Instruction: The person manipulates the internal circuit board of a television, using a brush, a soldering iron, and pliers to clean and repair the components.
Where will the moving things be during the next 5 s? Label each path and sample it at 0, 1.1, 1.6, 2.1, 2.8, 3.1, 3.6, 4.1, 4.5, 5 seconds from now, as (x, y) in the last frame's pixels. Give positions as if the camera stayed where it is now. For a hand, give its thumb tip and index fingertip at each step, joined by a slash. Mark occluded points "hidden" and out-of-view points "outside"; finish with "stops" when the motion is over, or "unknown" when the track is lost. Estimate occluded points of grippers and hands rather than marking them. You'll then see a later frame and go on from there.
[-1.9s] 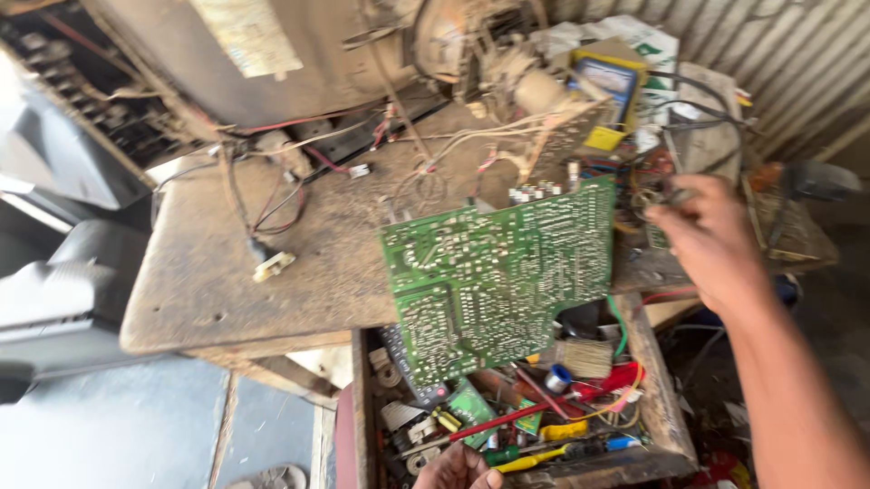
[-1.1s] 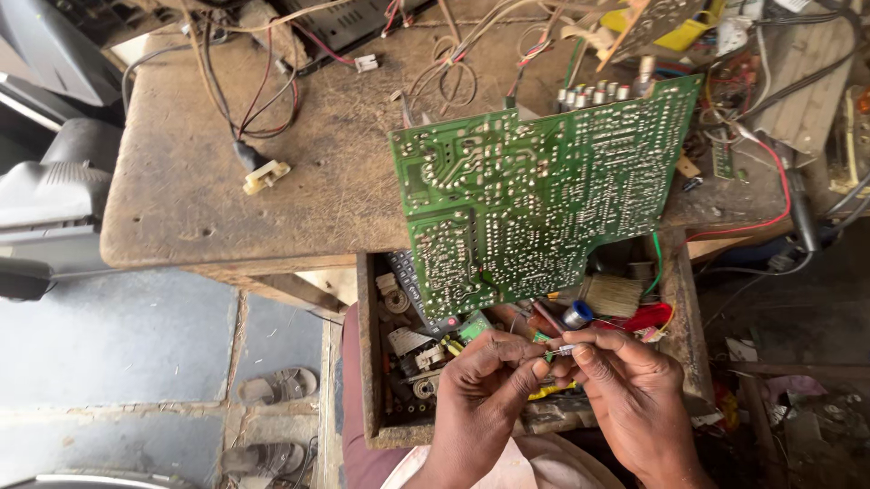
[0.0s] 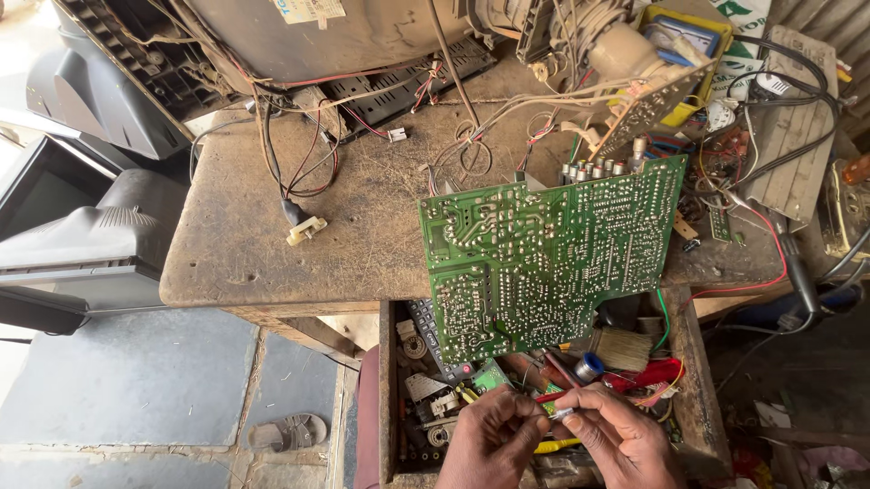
television circuit board: (546, 258) (546, 258) (546, 258) (546, 258) (553, 254) (553, 260) (546, 303) (521, 342) (505, 297) (496, 271)
small capacitor: (561, 413) (563, 383) (554, 407) (683, 344) hidden hidden hidden hidden hidden hidden
left hand: (544, 422)/(540, 428) (543, 407)/(542, 397) (541, 412)/(535, 418) (454, 391)/(457, 390) (455, 344)/(451, 319) (453, 345)/(449, 324) (425, 400)/(416, 398) (447, 426)/(441, 422) (471, 427)/(469, 405) (484, 407)/(488, 390)
right hand: (575, 416)/(562, 403) (577, 397)/(565, 379) (567, 417)/(554, 400) (700, 348)/(685, 335) (674, 223)/(696, 166) (665, 216)/(694, 153) (682, 233)/(708, 189) (665, 207)/(649, 197) (593, 190)/(580, 193) (587, 176)/(584, 167)

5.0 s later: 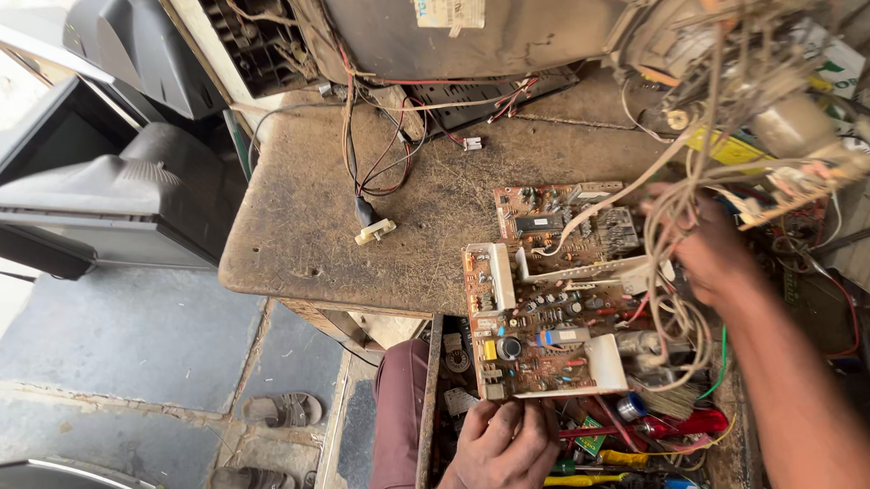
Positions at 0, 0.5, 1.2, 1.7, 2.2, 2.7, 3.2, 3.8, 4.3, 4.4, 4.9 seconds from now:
television circuit board: (564, 292) (559, 295) (574, 316) (549, 291) (538, 284) (535, 289) (541, 291) (540, 289) (537, 292) (540, 293) (547, 296)
small capacitor: hidden hidden hidden (537, 294) (526, 282) (522, 285) (523, 291) (523, 289) hidden hidden hidden
left hand: (541, 431)/(548, 414) (544, 416)/(544, 413) (532, 433)/(487, 390) (521, 405)/(481, 364) (513, 404)/(472, 359) (512, 407)/(470, 361) (518, 412)/(478, 363) (515, 407)/(478, 361) (508, 405)/(481, 345) stops
right hand: (657, 205)/(651, 194) (784, 322)/(764, 302) (750, 382)/(749, 364) (565, 300)/(552, 279) (539, 286)/(531, 268) (534, 292)/(530, 273) (541, 301)/(535, 282) (542, 302)/(536, 283) stops

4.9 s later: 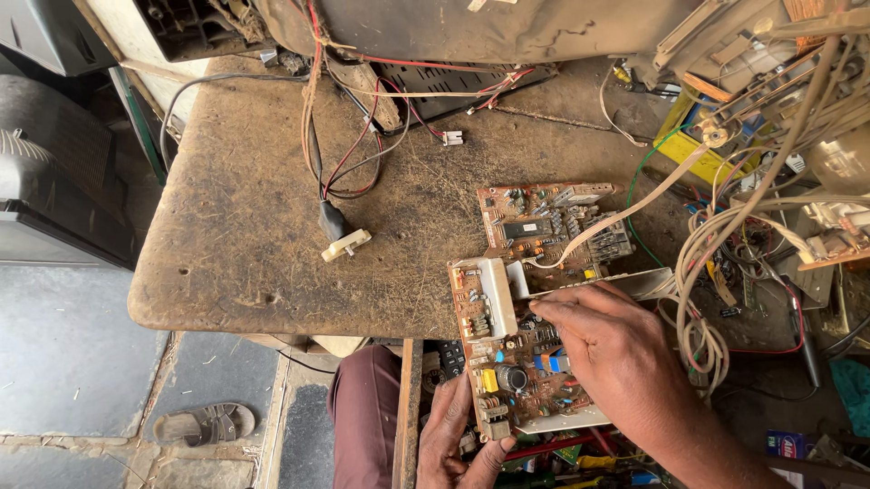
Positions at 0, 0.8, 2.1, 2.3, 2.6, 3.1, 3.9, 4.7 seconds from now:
left hand: (510, 433)/(474, 365) (516, 438)/(474, 368) (525, 444)/(480, 368) (523, 444)/(480, 370) (523, 442)/(477, 374) (543, 451)/(495, 378) (516, 440)/(463, 378) (491, 437)/(452, 372)
right hand: (560, 326)/(546, 304) (565, 328)/(551, 307) (569, 327)/(558, 309) (575, 334)/(556, 309) (588, 343)/(559, 319) (590, 347)/(563, 315) (636, 235)/(655, 244) (612, 265)/(609, 220)

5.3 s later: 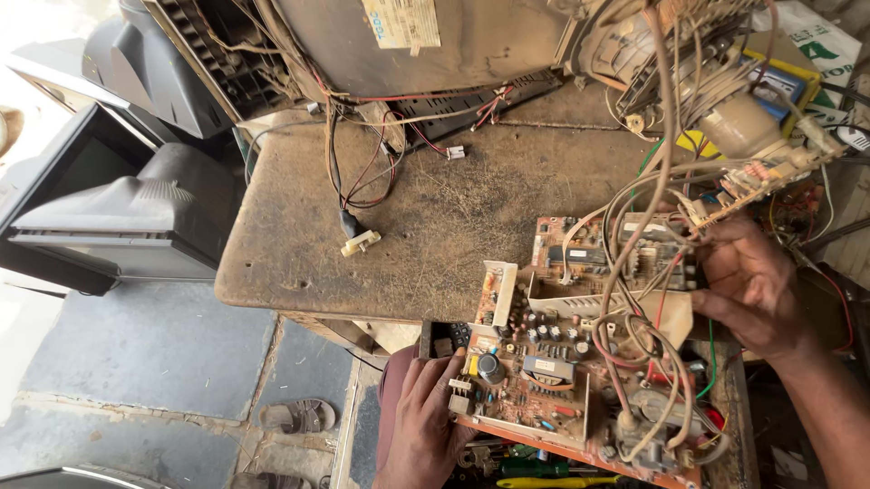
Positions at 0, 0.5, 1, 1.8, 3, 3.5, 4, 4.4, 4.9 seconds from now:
television circuit board: (591, 340) (589, 341) (586, 342) (582, 361) (588, 291) (585, 280) stops
left hand: (486, 415)/(457, 350) (492, 418)/(447, 328) (520, 456)/(513, 311) (471, 457)/(482, 327) (479, 321)/(515, 309) (482, 306)/(520, 290) (480, 305)/(515, 293) stops
right hand: (694, 300)/(702, 251) (715, 306)/(724, 256) (711, 306)/(723, 261) (706, 297)/(728, 268) (594, 378)/(621, 289) (602, 348)/(621, 271) (604, 349)/(603, 297) (602, 347)/(602, 292) (595, 359)/(626, 290)

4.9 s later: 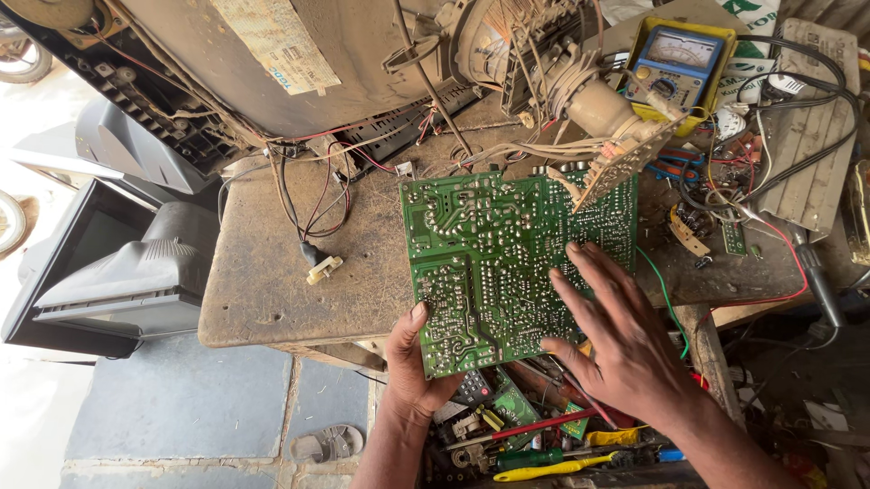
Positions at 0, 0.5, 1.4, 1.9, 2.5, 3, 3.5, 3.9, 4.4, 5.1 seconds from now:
television circuit board: (517, 266) (521, 267) (516, 268) (505, 242) (505, 239) (522, 257) (531, 260) (532, 259) (530, 263) (530, 274)
thin brown-handled pointed tool: (585, 394) (585, 394) (585, 394) (585, 394) (585, 394) (585, 394) (585, 394) (567, 389) (591, 401) (609, 388)
left hand: (422, 306)/(462, 290) (424, 306)/(468, 291) (426, 307)/(466, 290) (411, 277)/(433, 276) (420, 274)/(425, 287) (430, 291)/(424, 272) (433, 291)/(410, 269) (433, 291)/(414, 271) (430, 293)/(412, 269) (431, 297)/(412, 273)
right hand: (544, 344)/(557, 273) (549, 365)/(567, 277) (549, 358)/(538, 295) (549, 342)/(546, 280) (552, 332)/(559, 262) (562, 348)/(581, 280) (577, 385)/(617, 355) (572, 421)/(586, 399) (608, 426)/(605, 415) (632, 416)/(620, 403)

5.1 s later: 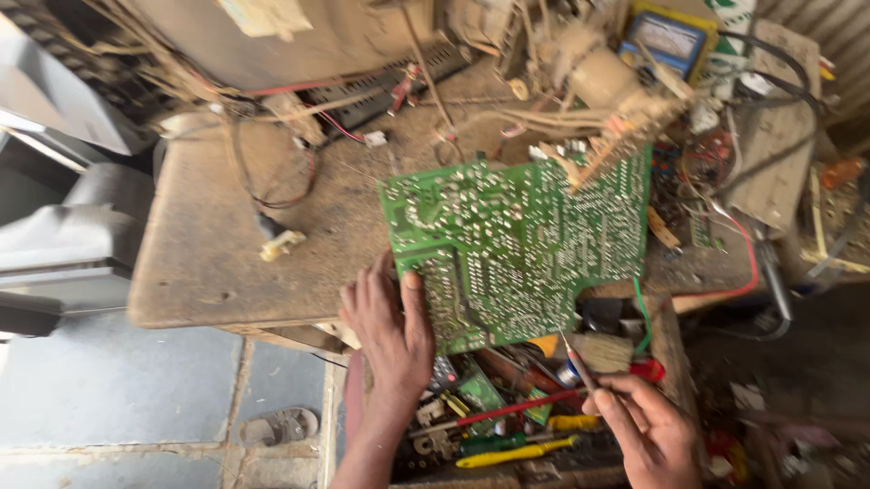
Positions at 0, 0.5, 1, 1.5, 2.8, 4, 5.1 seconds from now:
thin brown-handled pointed tool: (580, 367) (539, 323) (536, 324) (540, 323) (536, 319) (589, 376) hidden
blue solder wire spool: (570, 374) (570, 374) (570, 374) (570, 374) (570, 374) (570, 374) (529, 425)
left hand: (411, 271)/(389, 246) (413, 286)/(394, 253) (415, 285)/(395, 253) (414, 286)/(396, 254) (414, 284)/(396, 253) (393, 336)/(347, 302) (530, 442)/(531, 414)
right hand: (602, 393)/(590, 381) (560, 354)/(561, 335) (555, 354)/(558, 335) (560, 352)/(562, 337) (552, 350)/(560, 332) (578, 392)/(588, 372) (550, 426)/(558, 412)

